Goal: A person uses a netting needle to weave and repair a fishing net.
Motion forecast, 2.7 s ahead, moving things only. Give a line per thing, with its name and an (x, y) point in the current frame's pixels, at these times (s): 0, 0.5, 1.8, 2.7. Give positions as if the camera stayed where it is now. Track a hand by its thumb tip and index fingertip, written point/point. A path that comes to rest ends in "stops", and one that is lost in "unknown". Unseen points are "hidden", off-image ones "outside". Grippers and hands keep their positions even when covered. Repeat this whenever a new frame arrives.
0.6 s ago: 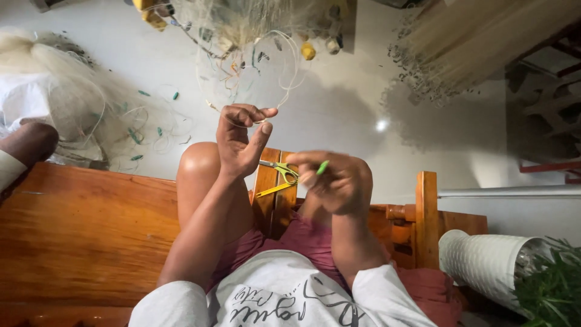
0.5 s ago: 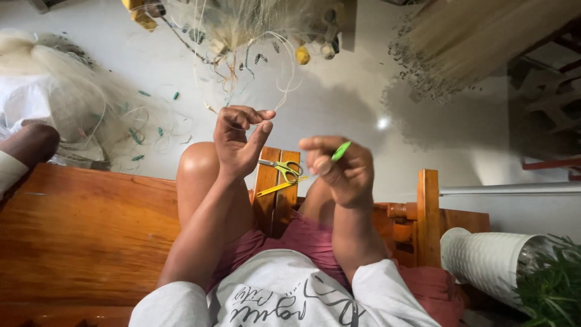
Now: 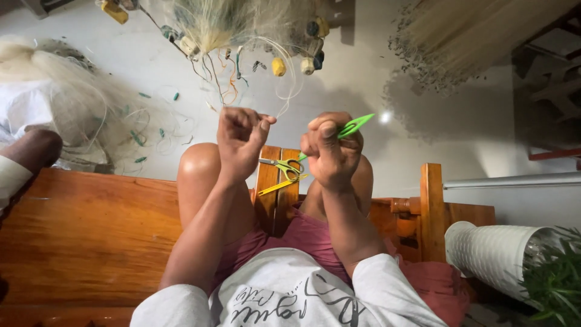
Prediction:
green netting needle: (342, 133) (310, 187) (335, 156) (431, 201)
translucent fishing net with floats: (238, 35) (240, 23) (246, 17) (242, 37)
left hand: (266, 123)/(248, 123) (256, 120)/(248, 115) (259, 93)/(267, 104) (253, 118)/(250, 122)
right hand: (326, 127)/(318, 133) (300, 224)/(281, 174) (340, 173)/(330, 155) (461, 228)/(467, 205)

